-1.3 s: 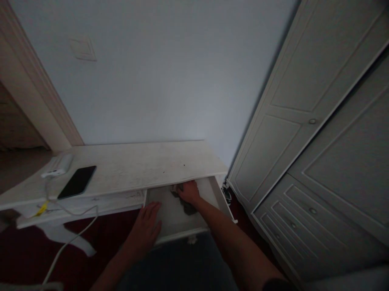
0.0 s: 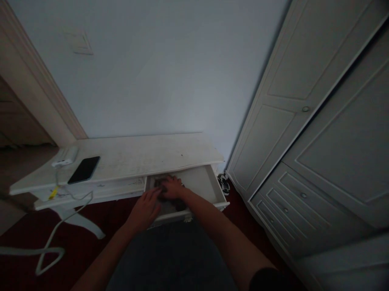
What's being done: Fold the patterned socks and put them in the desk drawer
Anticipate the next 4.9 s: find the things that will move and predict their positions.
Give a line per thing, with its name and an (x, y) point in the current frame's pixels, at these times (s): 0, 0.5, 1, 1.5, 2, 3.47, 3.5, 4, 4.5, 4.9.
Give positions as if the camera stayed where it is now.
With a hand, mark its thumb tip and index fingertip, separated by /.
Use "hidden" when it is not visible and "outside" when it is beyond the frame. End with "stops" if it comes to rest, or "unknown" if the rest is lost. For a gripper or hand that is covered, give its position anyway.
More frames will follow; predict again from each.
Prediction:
gray patterned cloth: (172, 192) (178, 197) (191, 187) (197, 185) (167, 196) (182, 182) (184, 182) (189, 203) (171, 190) (200, 186)
left hand: (159, 202)/(162, 190) (165, 204)/(172, 192) (190, 189)/(199, 181) (198, 189)/(205, 182) (157, 194)/(171, 186) (184, 179)/(186, 175) (187, 178)/(189, 174) (192, 206)/(194, 202) (174, 185)/(172, 179) (202, 189)/(200, 183)
right hand: (159, 197)/(160, 185) (187, 200)/(184, 196) (187, 224)/(191, 212) (187, 225)/(193, 213) (187, 223)/(192, 212) (185, 226)/(191, 212) stops

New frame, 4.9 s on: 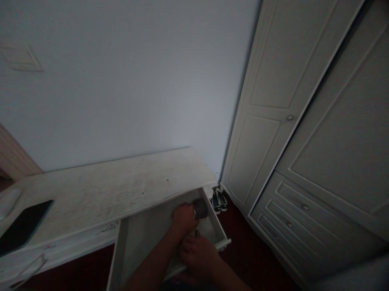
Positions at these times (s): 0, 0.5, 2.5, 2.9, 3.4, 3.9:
gray patterned cloth: (193, 215) (160, 254) (180, 214) (179, 240) (154, 245) (185, 210)
left hand: (196, 220)/(192, 211) (154, 261)/(160, 241) (182, 216)/(182, 201) (177, 243)/(184, 226) (146, 246)/(157, 226) (186, 212)/(190, 201)

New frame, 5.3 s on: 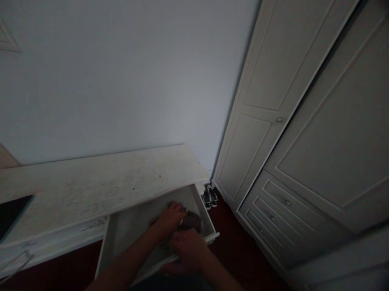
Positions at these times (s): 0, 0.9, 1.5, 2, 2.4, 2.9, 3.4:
gray patterned cloth: (184, 221) (170, 236) (160, 248) (151, 227) (166, 218) (159, 246) (161, 214)
right hand: (160, 279)/(173, 252) (160, 279)/(173, 254) (163, 271)/(174, 254) (163, 276)/(175, 256) (163, 275)/(176, 256) stops

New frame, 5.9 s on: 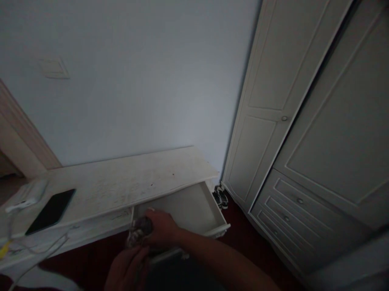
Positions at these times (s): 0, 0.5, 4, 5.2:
gray patterned cloth: (140, 231) (115, 267) (181, 244) (126, 247)
left hand: (138, 263)/(143, 252) (102, 240)/(104, 226) unknown
right hand: (139, 244)/(142, 218) outside/(108, 272) (175, 270)/(170, 250) (98, 267)/(106, 261)

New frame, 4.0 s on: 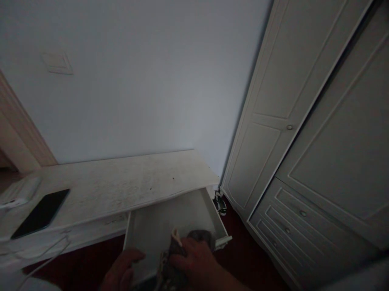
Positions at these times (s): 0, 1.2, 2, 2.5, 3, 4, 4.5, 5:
gray patterned cloth: (179, 257) (119, 257) (114, 290) (215, 248) (158, 262) (160, 258) (213, 238) (183, 248)
right hand: (172, 287)/(167, 263) (87, 280)/(97, 273) outside/(106, 289) (220, 266)/(212, 246) outside/(150, 267) outside (213, 264)/(208, 253) outside/(169, 268)

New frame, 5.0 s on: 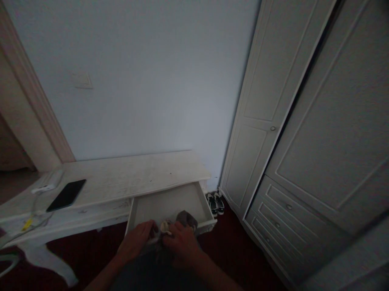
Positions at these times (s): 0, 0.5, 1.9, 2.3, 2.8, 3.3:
gray patterned cloth: (176, 229) (180, 228) (194, 226) (180, 231) (159, 236) (171, 234)
left hand: (150, 230)/(156, 232) (150, 234)/(156, 234) (154, 222)/(158, 233) (155, 221)/(157, 234) (152, 220)/(157, 224) (157, 226)/(158, 231)
right hand: (166, 264)/(164, 243) (175, 250)/(173, 243) (198, 241)/(191, 226) (175, 249)/(173, 229) (150, 260)/(149, 235) (173, 252)/(169, 231)

